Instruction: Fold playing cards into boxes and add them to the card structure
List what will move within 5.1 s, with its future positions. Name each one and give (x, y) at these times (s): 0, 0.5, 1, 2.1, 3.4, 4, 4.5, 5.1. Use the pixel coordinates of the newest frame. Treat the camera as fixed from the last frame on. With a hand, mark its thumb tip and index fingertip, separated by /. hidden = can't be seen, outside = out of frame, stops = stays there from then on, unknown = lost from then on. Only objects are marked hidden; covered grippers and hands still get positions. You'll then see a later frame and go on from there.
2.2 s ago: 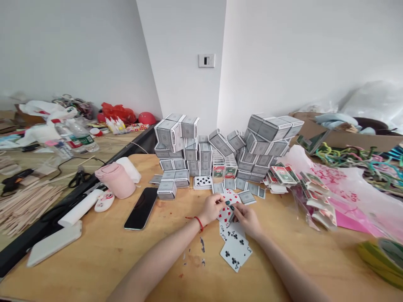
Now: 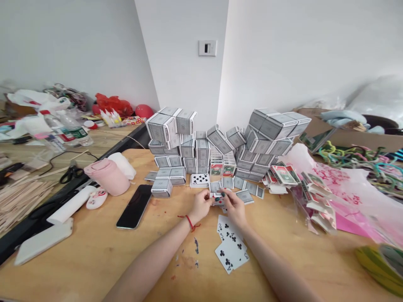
folded grey-backed playing card piece: (217, 200) (215, 206) (216, 202) (215, 208) (217, 207) (215, 210) (216, 212) (212, 206)
left hand: (216, 198)/(213, 200) (213, 197)/(216, 196) (214, 198)/(218, 194) (212, 200)/(214, 203) (216, 200)/(215, 203) (216, 199)/(217, 203) (218, 200)/(216, 208) (210, 193)/(211, 201)
right hand: (224, 196)/(222, 192) (220, 201)/(218, 202) (223, 198)/(223, 199) (222, 203)/(218, 201) (219, 202)/(221, 206) (217, 205)/(220, 210) (218, 209)/(224, 215) (218, 203)/(221, 211)

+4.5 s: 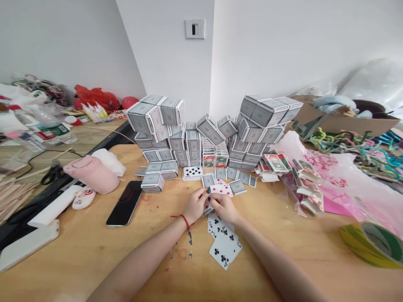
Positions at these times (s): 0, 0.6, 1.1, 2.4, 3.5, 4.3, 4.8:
folded grey-backed playing card piece: (208, 204) (204, 198) (208, 192) (212, 191) (213, 193) (213, 190) (213, 189)
left hand: (210, 192)/(208, 199) (201, 185)/(203, 193) (206, 187)/(205, 195) (206, 187)/(206, 190) (207, 186)/(215, 192) (215, 199)/(212, 198) (214, 199)/(213, 200)
right hand: (210, 201)/(216, 207) (210, 195)/(213, 202) (212, 192)/(216, 195) (220, 188)/(216, 184) (221, 187)/(217, 188) (220, 188)/(222, 188) (219, 190)/(221, 190)

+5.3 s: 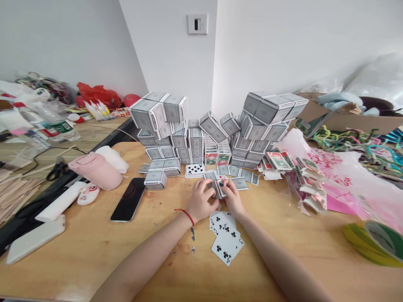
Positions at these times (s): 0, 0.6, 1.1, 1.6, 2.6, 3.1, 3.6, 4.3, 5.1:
left hand: (215, 199)/(215, 199) (214, 200)/(212, 200) (214, 202)/(211, 202) (215, 203)/(211, 203) (214, 201)/(214, 203) (210, 184)/(213, 186) (211, 191)/(209, 190) (217, 200)/(212, 195) (213, 197)/(212, 194)
right hand: (223, 186)/(225, 189) (221, 187)/(225, 189) (221, 188)/(224, 189) (220, 188)/(224, 190) (218, 189)/(216, 181) (214, 194)/(223, 177) (214, 192)/(219, 180) (220, 193)/(219, 178) (219, 187)/(215, 179)

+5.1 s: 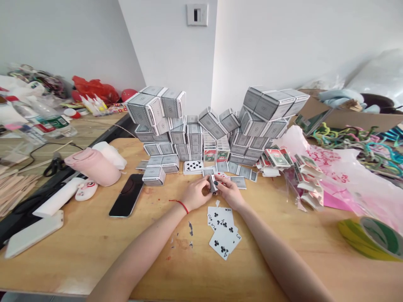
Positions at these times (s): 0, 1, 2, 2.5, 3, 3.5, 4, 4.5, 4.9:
folded grey-backed playing card piece: (213, 185) (212, 185) (211, 183) (212, 184) (212, 186) (213, 190) (213, 189) (234, 175) (239, 171)
left hand: (211, 193)/(211, 191) (209, 191)/(213, 189) (210, 190)/(214, 175) (210, 191)/(215, 177) (210, 186)/(209, 179) (211, 189)/(209, 191) (211, 189)/(209, 194) (219, 198)/(222, 187) (218, 196)/(219, 184)
right hand: (218, 184)/(214, 176) (216, 184)/(214, 189) (216, 186)/(213, 180) (215, 189)/(212, 184) (216, 184)/(219, 189) (218, 186)/(218, 199) (220, 182)/(222, 195) (239, 181)/(241, 176) (230, 189)/(226, 186)

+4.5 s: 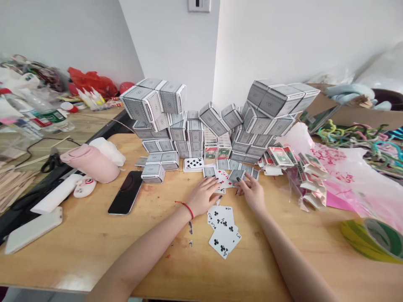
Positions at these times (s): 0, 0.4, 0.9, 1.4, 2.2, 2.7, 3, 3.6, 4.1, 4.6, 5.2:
folded grey-backed playing card piece: (236, 176) (244, 173) stops
pair of red diamond playing cards: (224, 179) (221, 182) (222, 183) (224, 184) (220, 181) (218, 186) (216, 177) (216, 181) stops
left hand: (219, 197)/(223, 186) (218, 194)/(219, 183) (219, 196)/(218, 185) (218, 192)/(216, 186) (218, 189)/(216, 185) (212, 185)/(210, 182) (210, 182)/(207, 182) (208, 181)/(205, 184) stops
right hand: (240, 180)/(242, 175) (230, 188)/(227, 184) (225, 190)/(227, 177) (228, 186)/(230, 179) (226, 184)/(224, 190) (223, 186)/(223, 188) (220, 182)/(220, 184) (221, 181)/(220, 185) (220, 182)/(219, 185) stops

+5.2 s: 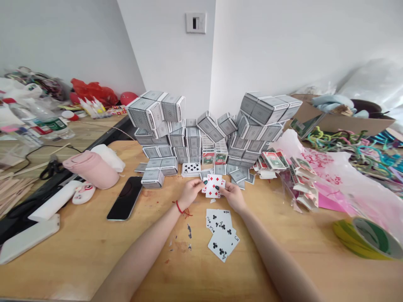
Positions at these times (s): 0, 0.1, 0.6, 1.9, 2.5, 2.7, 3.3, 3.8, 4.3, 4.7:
left hand: (206, 184)/(205, 189) (205, 184)/(206, 188) (209, 188)/(212, 186) (207, 183)/(206, 190) (207, 183)/(205, 192) (207, 184)/(206, 191) (218, 194)/(221, 184) (205, 183)/(207, 189) (206, 183)/(205, 191) (209, 187)/(207, 196)

